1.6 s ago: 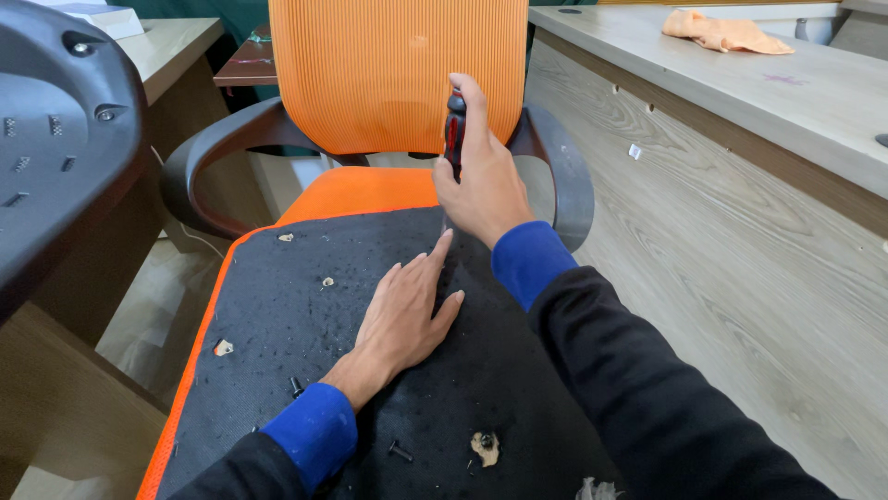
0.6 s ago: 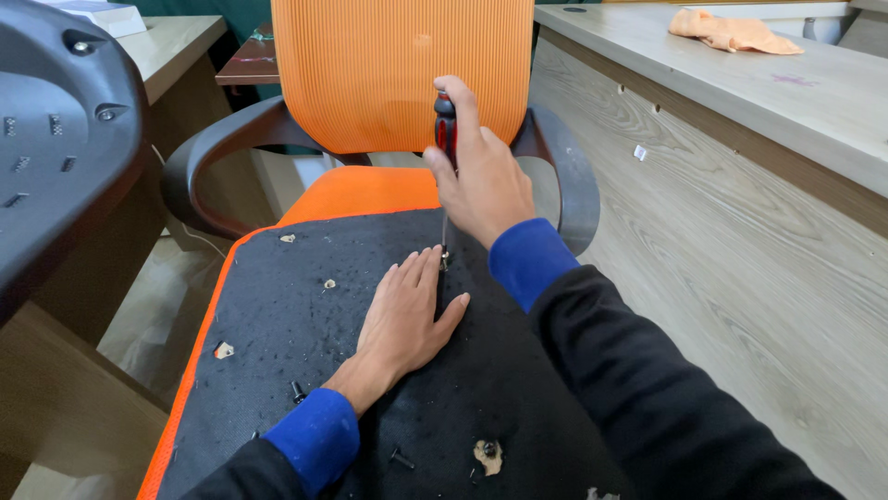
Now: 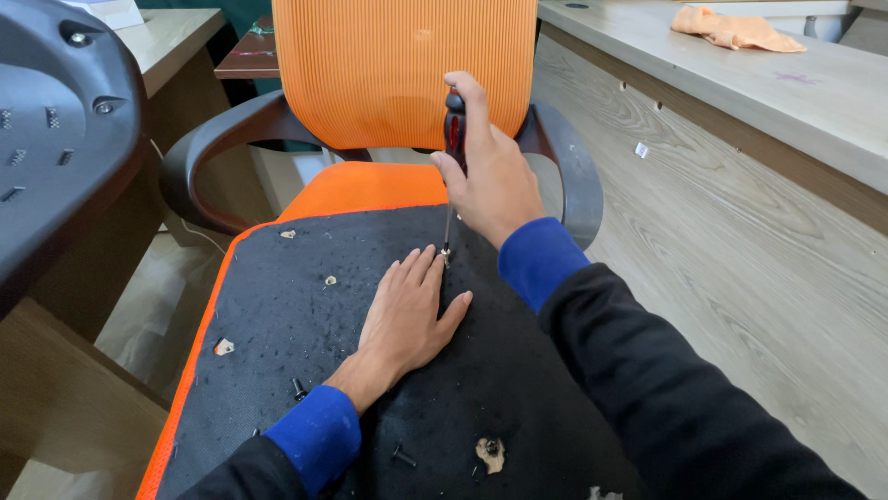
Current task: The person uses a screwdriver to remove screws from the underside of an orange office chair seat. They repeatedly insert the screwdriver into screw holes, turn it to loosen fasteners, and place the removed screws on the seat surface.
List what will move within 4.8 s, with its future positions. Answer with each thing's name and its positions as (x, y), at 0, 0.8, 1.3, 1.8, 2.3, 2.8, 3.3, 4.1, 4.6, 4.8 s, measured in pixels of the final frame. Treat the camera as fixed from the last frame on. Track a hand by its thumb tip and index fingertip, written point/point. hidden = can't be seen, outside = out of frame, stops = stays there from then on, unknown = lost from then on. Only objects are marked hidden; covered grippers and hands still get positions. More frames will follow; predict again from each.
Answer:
red and black screwdriver: (454, 150) (458, 152) (482, 155) (458, 155) (439, 152) (451, 151) (455, 155) stops
left hand: (466, 297)/(434, 253) (464, 296)/(433, 254) (465, 297)/(433, 255) (465, 298)/(434, 255) (465, 297)/(435, 254) (466, 297)/(434, 254) (466, 296)/(434, 255) (464, 300)/(419, 236) (450, 290)/(420, 236) (450, 288)/(422, 236)
right hand: (442, 159)/(460, 80) (445, 154)/(467, 83) (469, 155)/(494, 75) (447, 166)/(462, 86) (426, 159)/(436, 80) (437, 160)/(453, 73) (439, 163)/(462, 85) (441, 157)/(458, 84) (445, 156)/(459, 81) (442, 166)/(464, 90)

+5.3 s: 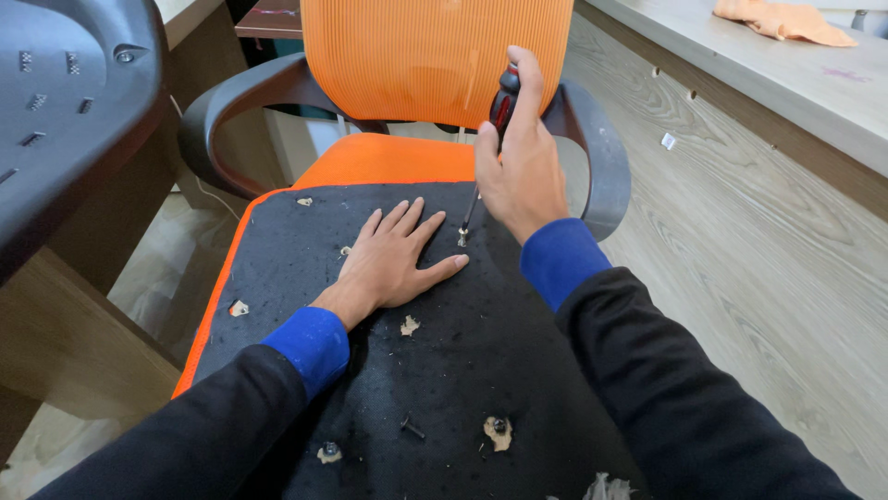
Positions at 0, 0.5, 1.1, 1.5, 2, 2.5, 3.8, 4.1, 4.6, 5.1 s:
red and black screwdriver: (498, 126) (488, 133) (500, 132) (499, 138) (496, 142) (490, 142) (491, 146) (490, 147) stops
right hand: (483, 125)/(517, 43) (473, 139)/(505, 57) (488, 128)/(519, 53) (496, 101)/(515, 63) (522, 85)/(496, 103) (521, 86)/(486, 94) (520, 102)/(492, 112) (514, 97)/(489, 101) (509, 99)/(473, 101) (501, 99)/(483, 101)

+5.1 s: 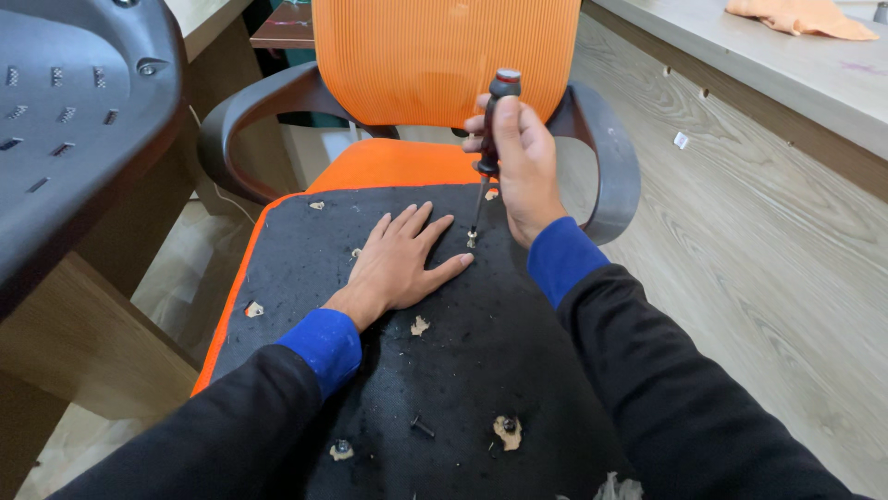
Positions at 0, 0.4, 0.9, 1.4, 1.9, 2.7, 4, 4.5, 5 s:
red and black screwdriver: (491, 147) (499, 149) (497, 153) (489, 153) (490, 157) (494, 157) (507, 156) stops
right hand: (508, 103)/(490, 105) (519, 98)/(496, 107) (509, 97)/(500, 113) (494, 92)/(484, 108) (497, 95)/(484, 114) (507, 94)/(492, 109) (554, 89)/(505, 102) (551, 97)/(506, 108) (546, 95)/(511, 112)

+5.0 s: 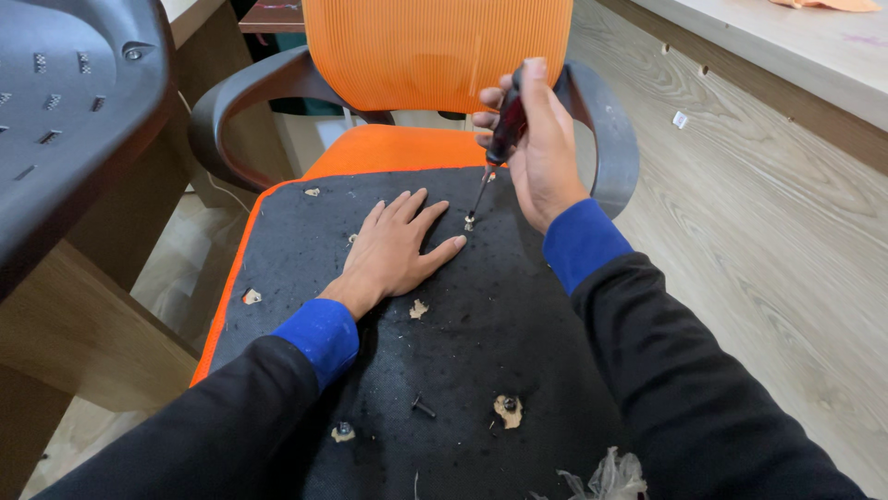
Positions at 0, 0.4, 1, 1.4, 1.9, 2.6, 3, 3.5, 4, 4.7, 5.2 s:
right hand: (543, 69)/(507, 89) (560, 64)/(510, 83) (569, 67)/(521, 84) (554, 64)/(509, 76) (555, 63)/(508, 74) (548, 60)/(514, 77) (546, 60)/(512, 78) (556, 63)/(507, 76) (557, 63)/(509, 80) (523, 73)/(504, 83) (520, 69)/(493, 82)

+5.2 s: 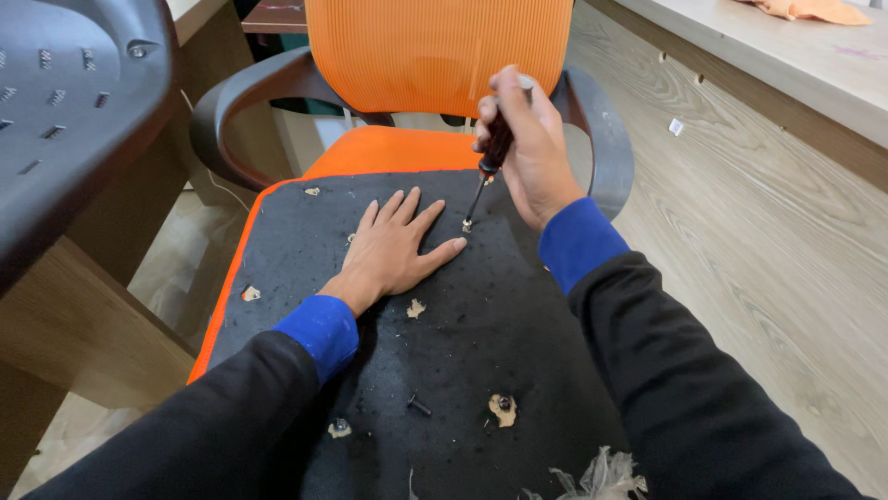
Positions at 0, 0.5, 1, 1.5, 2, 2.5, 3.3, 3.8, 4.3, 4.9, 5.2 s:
left hand: (459, 246)/(436, 200) (459, 244)/(437, 201) (459, 245)/(437, 202) (458, 246)/(436, 203) (457, 247)/(435, 204) (458, 246)/(437, 203) (460, 252)/(449, 206) (467, 263)/(467, 215) (447, 209)/(439, 179) (482, 196)/(456, 169) (483, 200)/(464, 172)
right hand: (520, 73)/(492, 85) (526, 61)/(484, 76) (510, 72)/(477, 83) (512, 75)/(484, 84) (505, 78)/(487, 83) (534, 70)/(507, 88) (543, 73)/(512, 80) (547, 74)/(510, 70) (509, 77)/(499, 75) (513, 84)/(491, 83) (525, 87)/(491, 85)

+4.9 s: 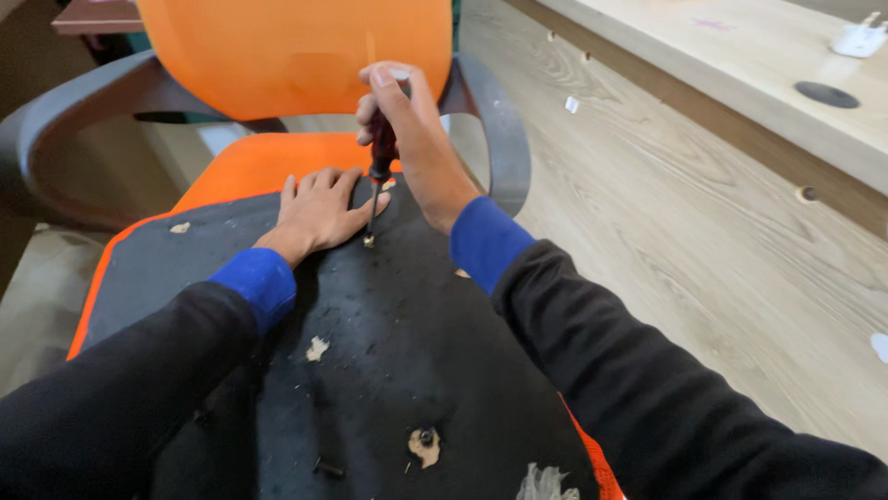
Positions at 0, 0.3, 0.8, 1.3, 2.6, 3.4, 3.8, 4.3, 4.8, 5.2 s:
red and black screwdriver: (382, 153) (383, 155) (390, 149) (378, 144) (363, 135) (377, 140) (389, 141) (376, 135) (368, 143) (381, 138)
left hand: (387, 201)/(356, 173) (389, 204)/(366, 175) (363, 246)/(380, 229) (370, 255)/(358, 233) (375, 244)/(366, 236) stops
right hand: (387, 82)/(367, 81) (400, 85)/(366, 83) (384, 109)/(395, 55) (372, 115)/(383, 58) (338, 134)/(351, 58) (353, 128)/(370, 48) (375, 141)/(392, 53) (360, 134)/(371, 41) (362, 151)/(364, 52) (373, 150)/(384, 56)

